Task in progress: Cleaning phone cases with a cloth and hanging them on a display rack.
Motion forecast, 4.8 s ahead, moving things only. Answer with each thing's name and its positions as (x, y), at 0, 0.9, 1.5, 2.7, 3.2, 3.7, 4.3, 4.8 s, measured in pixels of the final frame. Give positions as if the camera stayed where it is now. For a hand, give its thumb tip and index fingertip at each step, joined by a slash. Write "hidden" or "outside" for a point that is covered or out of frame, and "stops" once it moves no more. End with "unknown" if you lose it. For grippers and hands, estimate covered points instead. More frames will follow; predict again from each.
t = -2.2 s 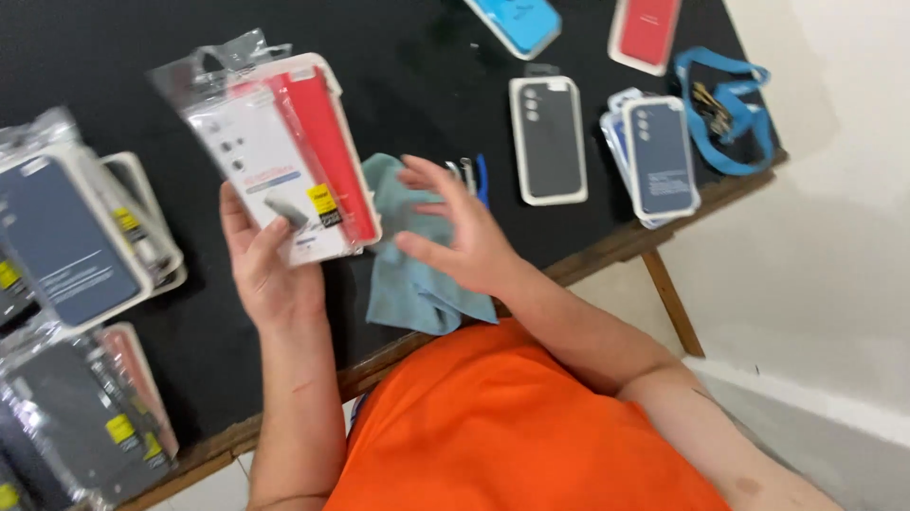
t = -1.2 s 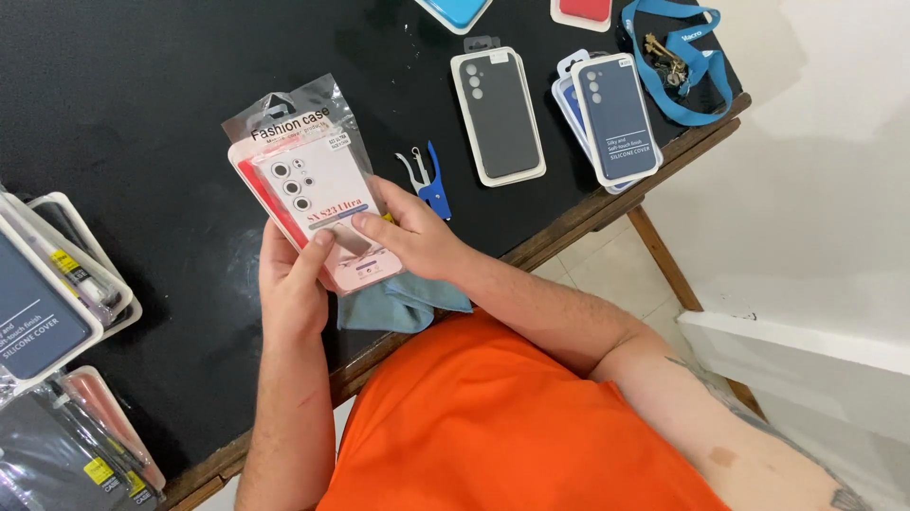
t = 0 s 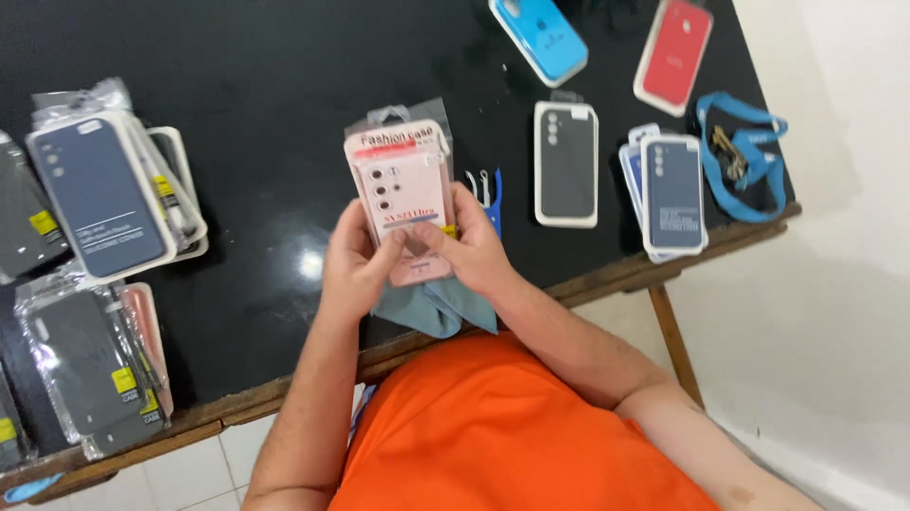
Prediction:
red silicone phone case in white packaging: (387, 153) (404, 197) outside outside outside outside outside outside
clear phone case in plastic Fashion Case bag: (408, 202) (305, 309) (322, 275) stops
left hand: (403, 232)/(395, 202) (306, 333)/(248, 322) outside outside outside outside unknown
right hand: (416, 227)/(424, 200) (438, 189)/(427, 188) outside outside outside outside outside outside

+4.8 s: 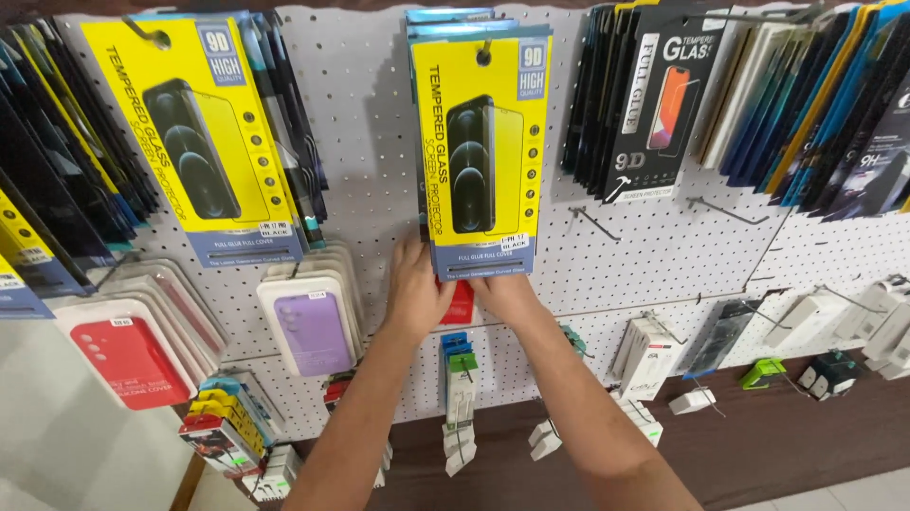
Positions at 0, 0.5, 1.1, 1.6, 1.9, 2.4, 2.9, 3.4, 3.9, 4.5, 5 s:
red silicone phone case in white packaging: (458, 301) (458, 277) stops
left hand: (453, 269)/(447, 236) (483, 404)/(470, 373) outside outside unknown
right hand: (454, 255)/(454, 254) (504, 370)/(511, 348) outside unknown

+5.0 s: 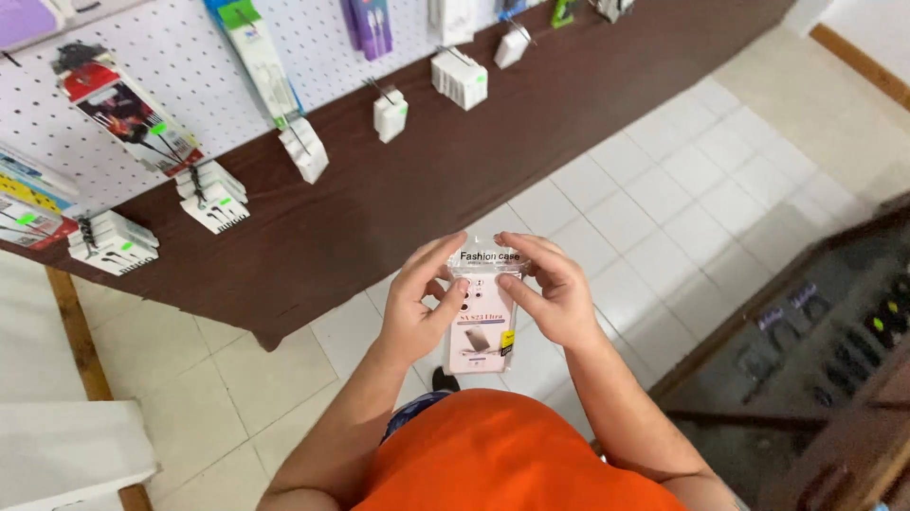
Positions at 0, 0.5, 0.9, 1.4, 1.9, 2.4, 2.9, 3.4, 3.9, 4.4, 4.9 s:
clear phone case in plastic Fashion Case bag: (482, 312) (398, 213) (371, 174) (352, 128) (279, 92) outside outside outside outside hidden hidden
left hand: (463, 281)/(460, 234) (369, 210)/(348, 167) (317, 163)/(282, 121) (299, 118)/(264, 72) (230, 77)/(193, 24) outside outside outside (326, 35)/(310, 8) (463, 212)/(479, 201) (473, 391)/(500, 405)
right hand: (497, 280)/(502, 237) (407, 179)/(391, 141) (351, 122)/(324, 87) (336, 97)/(305, 25) (287, 73)/(254, 14) outside outside outside (315, 25)/outside (468, 204)/(477, 206) (500, 438)/(511, 444)

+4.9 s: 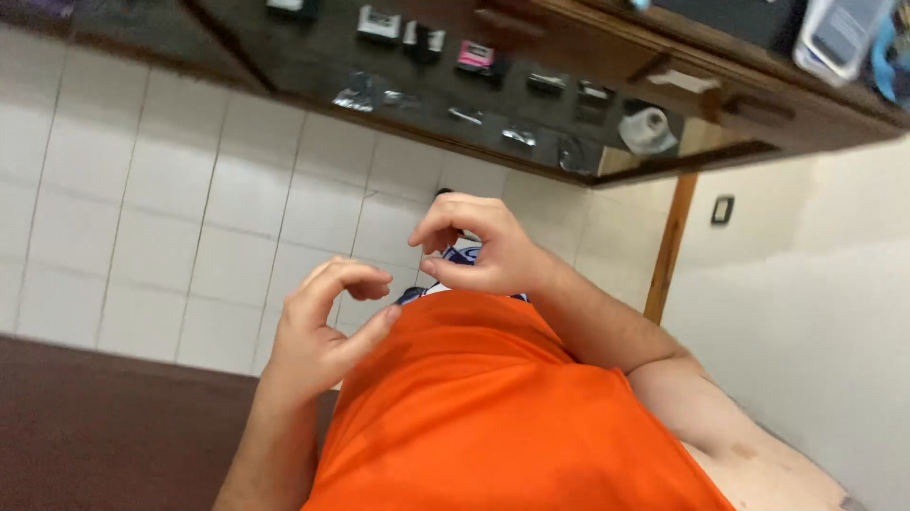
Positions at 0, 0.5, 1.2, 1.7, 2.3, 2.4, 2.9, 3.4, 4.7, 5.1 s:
navy silicone phone case in white packaging: (845, 28) (845, 28) (845, 28) (845, 28) (845, 28) (842, 26) (827, 38) (856, 13) outside outside
pink silicone phone case in white packaging: hidden hidden hidden hidden hidden hidden hidden (787, 14) outside outside
left hand: (399, 312)/(390, 279) (640, 126)/(661, 93) outside outside (790, 4)/outside (792, 28)/(780, 9) (853, 11)/(781, 9) outside outside outside
right hand: (418, 258)/(414, 245) (662, 112)/(668, 94) outside outside (862, 22)/outside (862, 29)/outside (839, 36)/(885, 37) (854, 21)/outside outside outside

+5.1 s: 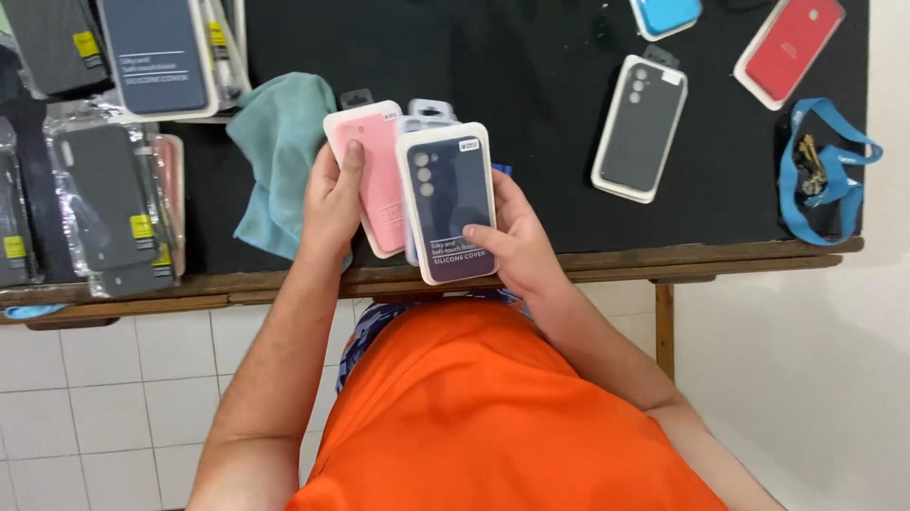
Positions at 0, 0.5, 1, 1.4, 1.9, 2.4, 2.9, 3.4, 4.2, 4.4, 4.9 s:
navy silicone phone case in white packaging: (452, 203) (498, 178) (515, 173) (497, 174) (418, 207) (398, 227) (311, 389) (305, 449) (151, 432) (146, 440) (131, 460)
royal blue silicone phone case in packaging: (414, 199) (448, 183) (460, 182) (445, 172) (483, 175) stops
pink silicone phone case in white packaging: (375, 177) (350, 185) (359, 195) stops
light teal cleaning cloth: (282, 159) (282, 159) (282, 159) (282, 159) (282, 159) (282, 159) (262, 177) (227, 396) (207, 476) (144, 486) (334, 340)
left hand: (357, 142)/(367, 133) (325, 142)/(339, 136) (350, 173)/(317, 116) (340, 185)/(331, 151) (385, 216)/(394, 199) (364, 244)/(377, 236) (315, 423)/(294, 332) (165, 503)/(213, 387) (81, 497)/(165, 402) (78, 499)/(163, 405) outside/(79, 394)
right hand: (460, 236)/(474, 171) (499, 211)/(520, 159) (516, 210)/(542, 153) (497, 209)/(524, 151) (450, 222)/(447, 174) (435, 245)/(428, 198) (282, 184)/(272, 174) (295, 464)/(201, 423) outside outside/(130, 463) (352, 265)/(333, 261)

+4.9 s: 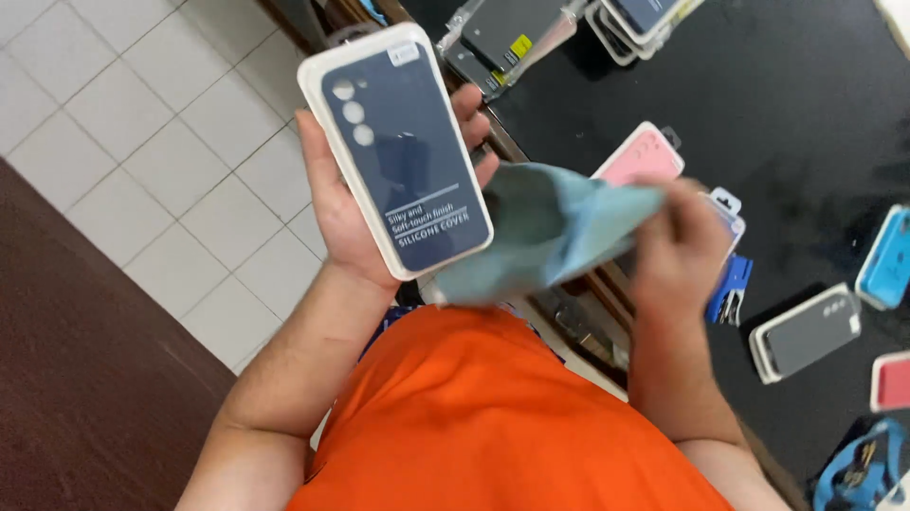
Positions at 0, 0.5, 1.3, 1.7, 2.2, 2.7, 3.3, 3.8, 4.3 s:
navy silicone phone case in white packaging: (398, 150) (409, 236) outside outside outside outside outside outside outside
light teal cleaning cloth: (547, 230) (605, 174) hidden hidden hidden hidden hidden hidden hidden
left hand: (303, 115)/(439, 76) (367, 259)/(440, 167) (29, 466)/outside outside outside outside outside unknown
right hand: (645, 199)/(633, 185) (477, 237)/(473, 140) (14, 399)/outside outside outside outside outside unknown

